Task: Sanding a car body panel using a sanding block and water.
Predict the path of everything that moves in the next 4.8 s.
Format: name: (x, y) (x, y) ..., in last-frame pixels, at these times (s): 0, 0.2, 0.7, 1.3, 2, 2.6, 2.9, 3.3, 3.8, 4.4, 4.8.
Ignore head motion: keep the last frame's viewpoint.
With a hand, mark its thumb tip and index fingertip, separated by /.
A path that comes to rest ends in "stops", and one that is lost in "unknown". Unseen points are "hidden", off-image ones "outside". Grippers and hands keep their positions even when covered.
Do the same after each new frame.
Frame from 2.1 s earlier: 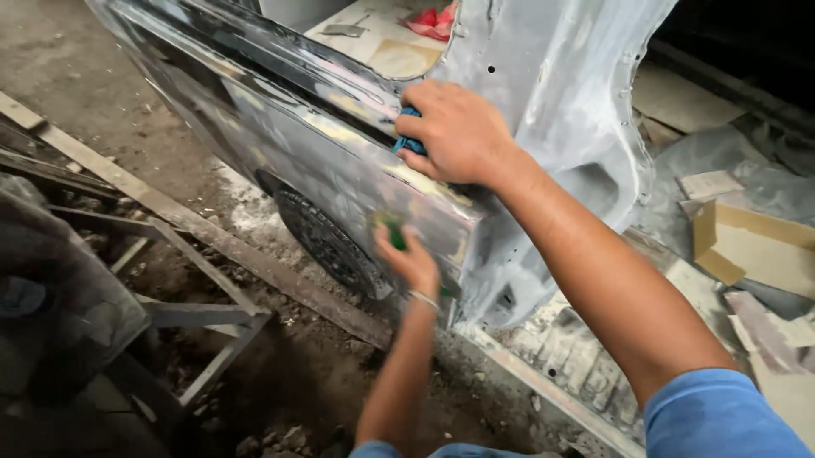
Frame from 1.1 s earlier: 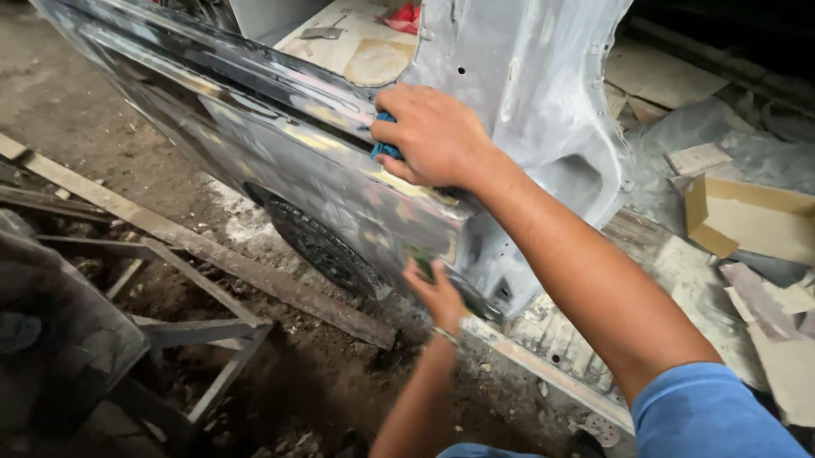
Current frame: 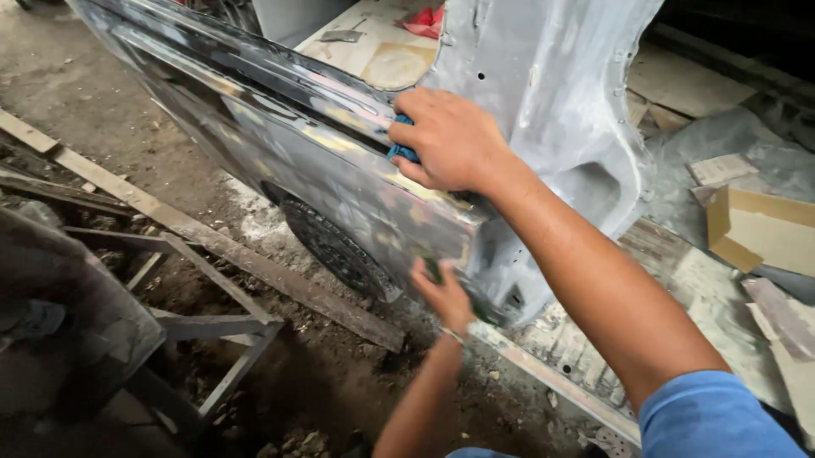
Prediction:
green sanding block: (456, 286) (433, 271) (484, 293) (429, 272) (452, 280) (474, 294) (454, 274) (413, 237) (457, 260) (412, 234) (434, 243)
left hand: (434, 257)/(411, 254) (426, 250)/(403, 249) (455, 258)/(429, 257) (416, 247)/(395, 250) (423, 253)/(404, 257) (444, 255)/(420, 251) (439, 245)/(417, 238) (423, 228)/(400, 218) (447, 233)/(423, 223) (419, 209)/(400, 204) (445, 231)/(420, 217)

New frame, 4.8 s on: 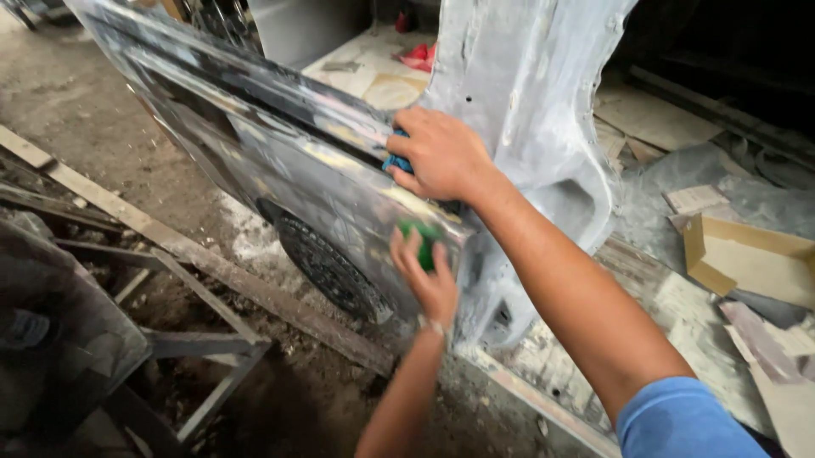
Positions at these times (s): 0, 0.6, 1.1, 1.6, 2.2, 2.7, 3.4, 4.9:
green sanding block: (428, 261) (411, 242) (379, 227) (401, 244) (387, 241) (366, 237) (436, 288) (429, 295)
left hand: (440, 250)/(416, 234) (429, 230)/(411, 211) (390, 214)/(369, 201) (396, 226)/(363, 215) (389, 224)/(367, 213) (368, 222)/(350, 217) (420, 264)/(401, 255) (404, 267)/(394, 265)

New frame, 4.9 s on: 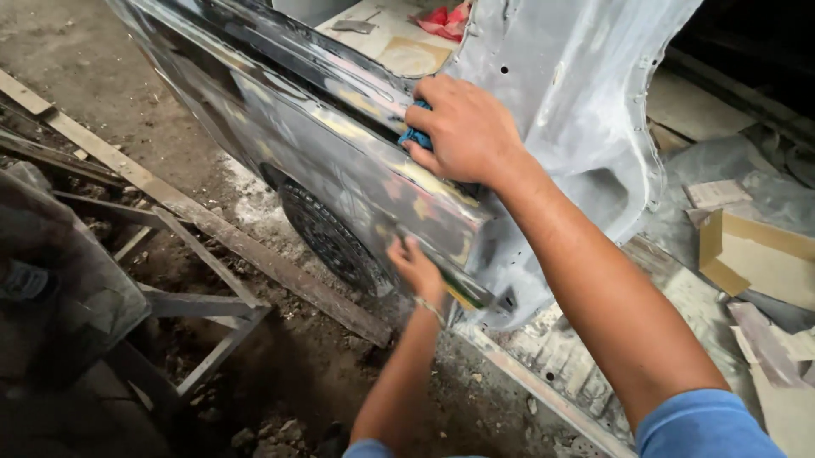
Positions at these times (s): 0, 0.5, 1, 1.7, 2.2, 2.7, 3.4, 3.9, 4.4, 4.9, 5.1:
green sanding block: (441, 271) (480, 298) (427, 240) (385, 192) (370, 205) (331, 171) (386, 225) (384, 235) (367, 224) (369, 226) (387, 239)
blue rag: (416, 127) (426, 128) (420, 121) (421, 125) (414, 137) (407, 136) (402, 136) (399, 130) (403, 131) (396, 131) (396, 126)
left hand: (417, 241)/(406, 238) (437, 249)/(419, 245) (405, 199)/(386, 193) (382, 172)/(362, 160) (368, 187)/(342, 175) (338, 155)/(326, 145) (382, 203)/(363, 193) (370, 200)/(357, 195) (354, 197)/(343, 194) (355, 198)/(345, 196) (370, 206)/(356, 202)
right hand: (411, 148)/(417, 126) (415, 146)/(421, 122) (414, 144)/(420, 123) (409, 145)/(416, 126) (405, 160)/(405, 140) (399, 157)/(399, 136) (394, 156)/(394, 135) (391, 147)/(391, 128) stops

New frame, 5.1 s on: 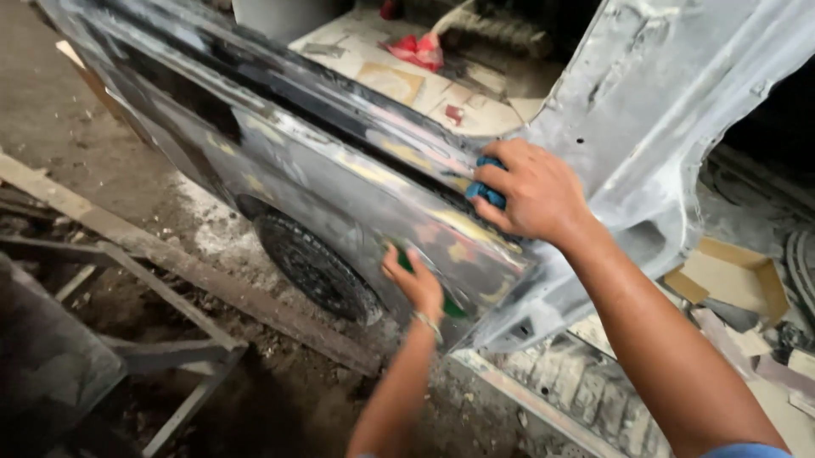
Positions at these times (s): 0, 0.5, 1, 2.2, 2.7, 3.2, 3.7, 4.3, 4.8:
green sanding block: (424, 280) (402, 268) (408, 283) (412, 281) (387, 264) (397, 271) (443, 299) (406, 273) (413, 266)
left hand: (406, 247)/(387, 242) (376, 239)/(360, 240) (383, 248)/(367, 250) (388, 241)/(374, 242) (366, 232)/(351, 235) (384, 240)/(367, 241) (427, 267)/(404, 261) (400, 245)/(382, 244) (421, 253)/(392, 251)
right hand: (477, 203)/(483, 184) (475, 203)/(480, 184) (477, 204)/(481, 186) (475, 199)/(482, 182) (475, 201)/(482, 183) (472, 198)/(479, 181) (470, 199)/(474, 181) (466, 199)/(472, 180) (462, 199)/(467, 178)

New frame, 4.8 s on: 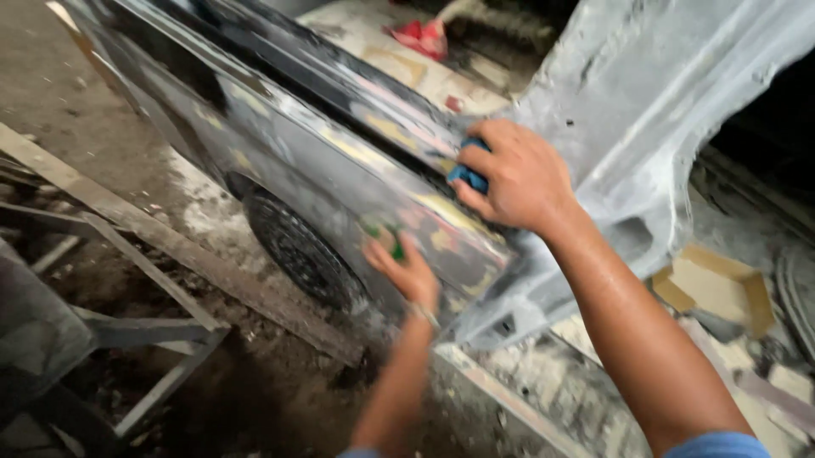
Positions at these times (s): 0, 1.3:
green sanding block: (400, 254) (439, 266)
left hand: (409, 242)/(378, 238) (432, 237)/(403, 231)
right hand: (458, 186)/(465, 164) (459, 170)/(465, 148)

